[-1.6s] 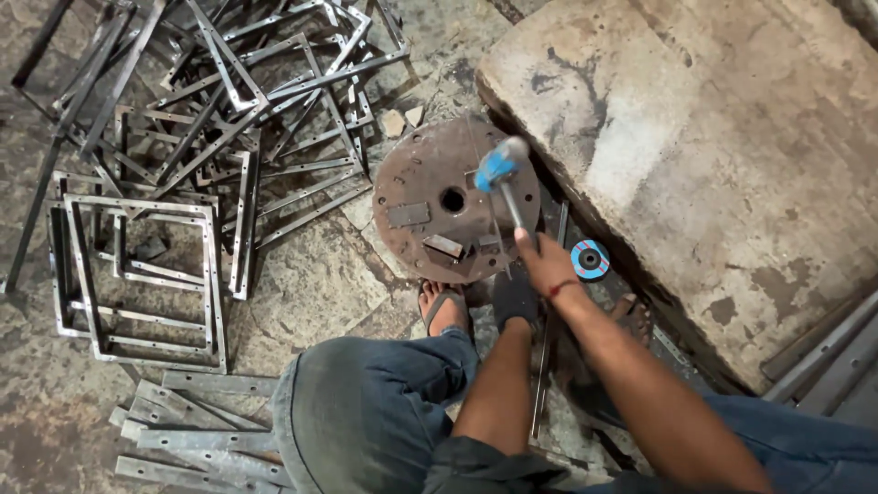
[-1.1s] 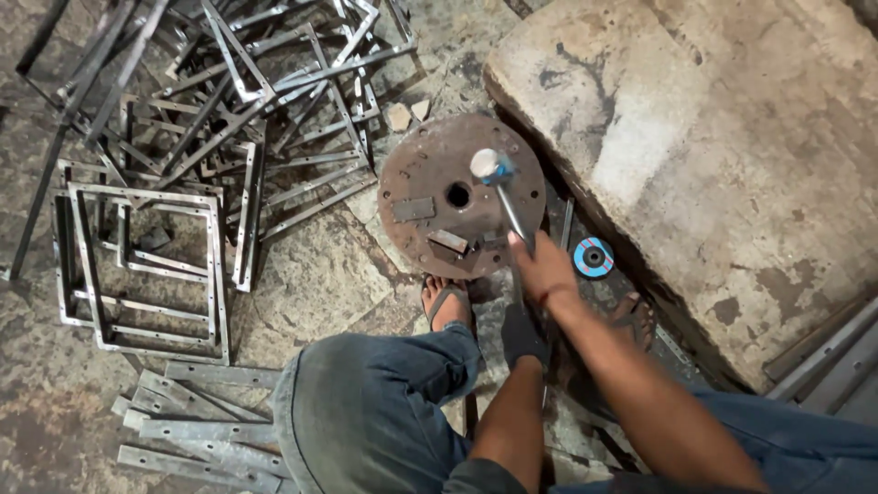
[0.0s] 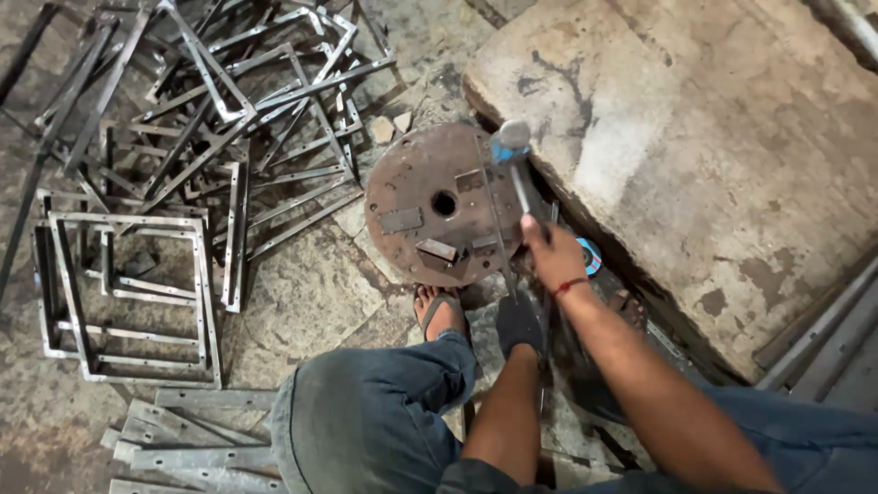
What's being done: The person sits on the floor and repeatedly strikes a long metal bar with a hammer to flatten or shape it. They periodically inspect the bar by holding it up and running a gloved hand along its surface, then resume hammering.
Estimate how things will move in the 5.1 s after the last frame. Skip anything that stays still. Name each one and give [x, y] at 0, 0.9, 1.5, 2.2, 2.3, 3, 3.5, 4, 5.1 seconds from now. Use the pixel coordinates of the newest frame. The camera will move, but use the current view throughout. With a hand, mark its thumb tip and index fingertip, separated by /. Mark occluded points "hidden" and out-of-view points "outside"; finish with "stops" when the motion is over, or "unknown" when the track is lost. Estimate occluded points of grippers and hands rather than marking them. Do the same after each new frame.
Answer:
hammer with blue head: [523, 192] [753, 264] stops
long flat metal bar with holes: [502, 254] [602, 192] [628, 188] [668, 183] [674, 190] [668, 183] [670, 186] stops
narrow straight steel rod: [546, 322] [546, 322] [566, 341] [587, 200] [616, 201] [657, 201] [657, 201] [663, 202] [662, 209]
left hand: [523, 291]/[521, 306] [597, 295]/[582, 292] [560, 332]/[545, 329] [582, 203]/[576, 202] [599, 175]/[599, 162] [628, 167]/[621, 119] [626, 164]/[620, 118] [629, 168]/[624, 122] [618, 158]/[618, 122]
right hand: [527, 221]/[535, 240] [603, 200]/[594, 210] [626, 188]/[616, 191] [665, 183]/[661, 197] [671, 184]/[666, 197] [668, 188]/[655, 194] [669, 186]/[661, 195] [672, 184]/[664, 198] [669, 185]/[667, 207]

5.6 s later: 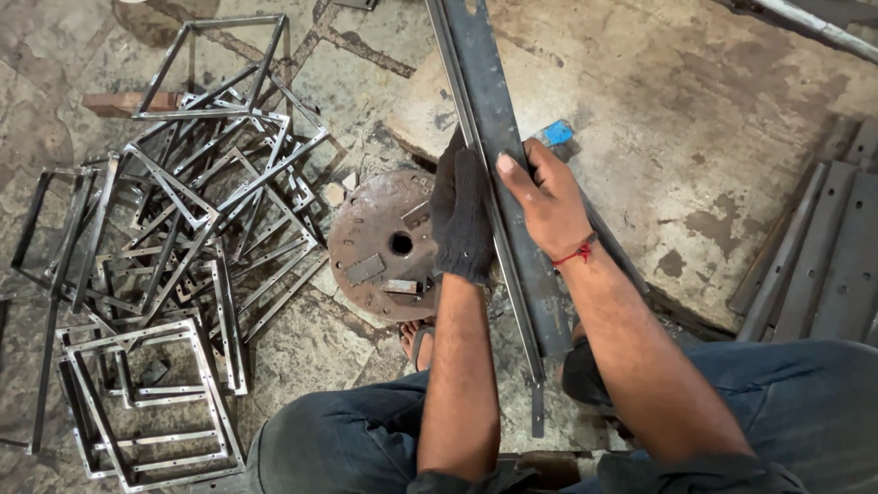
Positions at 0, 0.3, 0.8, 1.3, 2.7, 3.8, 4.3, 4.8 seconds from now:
long flat metal bar with holes: [509, 162] [502, 158] [512, 166] [505, 168] [510, 170] [491, 158] [501, 174] [514, 184]
narrow straight steel rod: [483, 178] [474, 175] [474, 175] [477, 179] [476, 178] [480, 159] [489, 174] [497, 187]
left hand: [466, 155]/[467, 126] [456, 153]/[459, 128] [463, 149]/[462, 122] [465, 154]/[465, 126] [463, 155]/[464, 128] [489, 165]/[471, 134] [485, 163]/[477, 132] [493, 159]/[485, 127]
right hand: [502, 160]/[523, 180] [498, 165]/[491, 146] [515, 156]/[514, 146] [502, 165]/[507, 142] [514, 166]/[499, 167] [490, 172]/[493, 151] [512, 161]/[497, 157] [526, 157]/[506, 162]

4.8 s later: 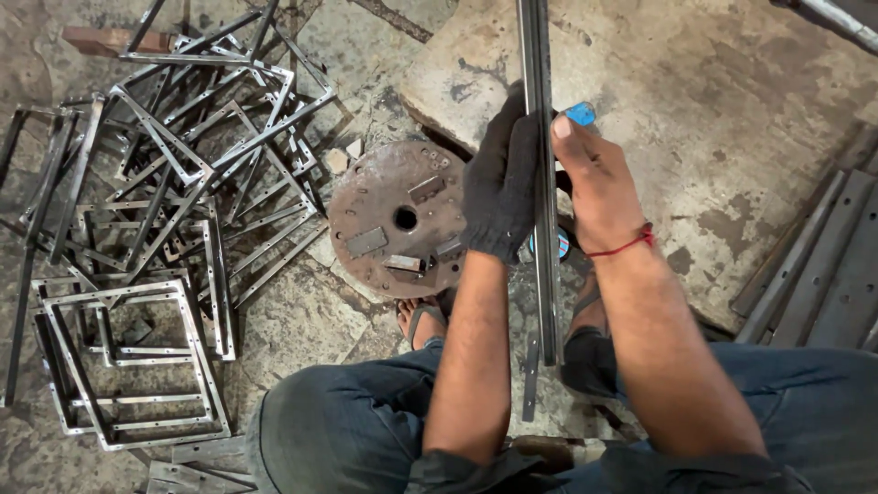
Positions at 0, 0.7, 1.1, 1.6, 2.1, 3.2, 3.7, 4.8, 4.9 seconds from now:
hammer with blue head: [580, 118] [580, 118] [580, 118] [580, 118] [580, 118] [580, 118] [603, 109] [573, 99] [575, 106]
long flat metal bar with holes: [545, 158] [557, 151] [554, 153] [552, 163] [585, 186] [508, 216] [535, 170] [556, 158] [556, 159]
narrow straight steel rod: [534, 158] [543, 151] [543, 153] [543, 163] [528, 252] [537, 293] stops
left hand: [527, 127]/[520, 91] [538, 130]/[534, 98] [536, 135]/[535, 103] [539, 139]/[532, 111] [530, 248]/[517, 243] [528, 271]/[527, 274] [532, 217]/[536, 237] [541, 208]/[536, 228] [540, 208]/[532, 227]
right hand: [564, 127]/[537, 132] [575, 125]/[547, 135] [570, 130]/[546, 134] [564, 136]/[548, 141] [577, 170]/[587, 180] [570, 198]/[602, 174] [581, 195]/[590, 208] [572, 194]/[578, 209] [568, 202]/[574, 219]

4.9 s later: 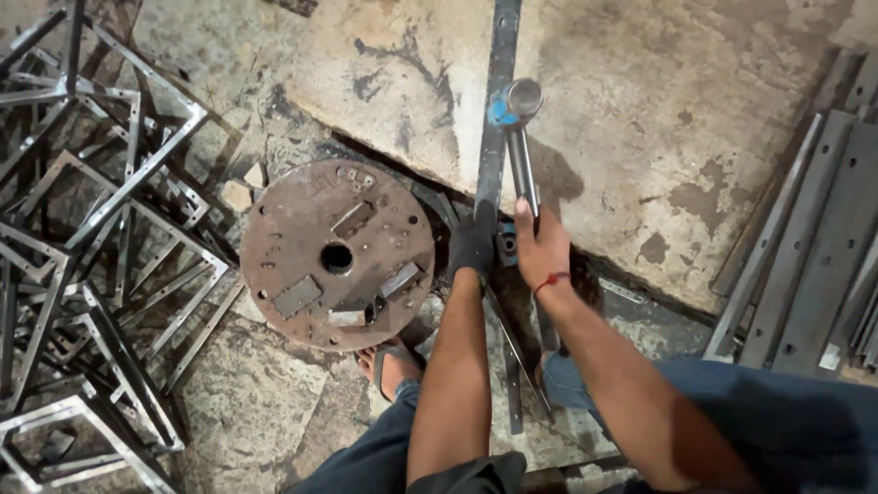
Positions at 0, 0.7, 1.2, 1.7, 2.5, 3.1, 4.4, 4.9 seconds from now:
hammer with blue head: [521, 165] [527, 171] [512, 159] [536, 148] [527, 153] [563, 154] [630, 174] [630, 174]
long flat metal bar with holes: [494, 137] [498, 167] [495, 210] [495, 212] [507, 119] [503, 128] [551, 122] [550, 123]
left hand: [487, 203]/[482, 219] [491, 239]/[492, 256] [490, 272]/[497, 293] [489, 278]/[499, 297] [497, 190]/[498, 201] [499, 216]/[497, 224] [574, 172]/[560, 156] [566, 168]/[549, 161]
right hand: [519, 202]/[528, 212] [513, 206]/[520, 222] [514, 181]/[519, 201] [535, 165]/[525, 196] [525, 194]/[523, 215] [545, 184]/[556, 198] [554, 137]/[525, 138] [555, 142]/[537, 137]

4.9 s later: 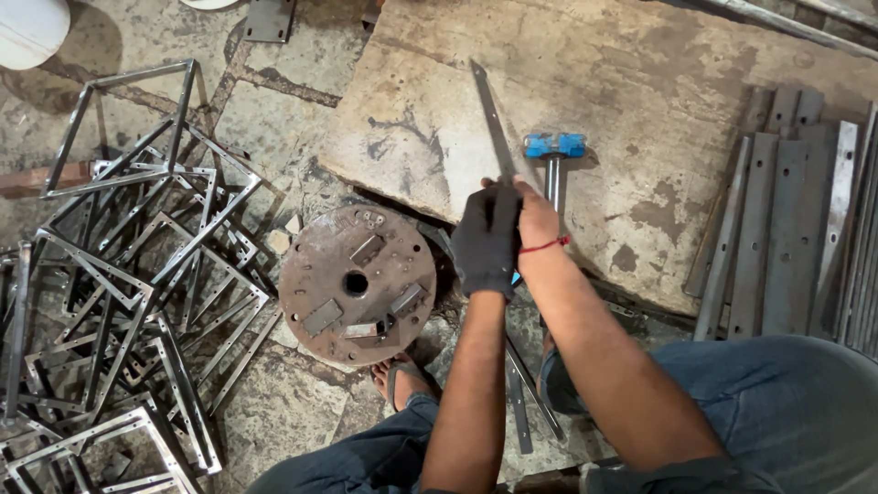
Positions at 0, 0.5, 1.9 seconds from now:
left hand: [510, 191]/[502, 190] [498, 213]/[504, 201] [526, 192]/[514, 195]
right hand: [516, 181]/[502, 179] [493, 193]/[501, 168] [527, 191]/[494, 188]

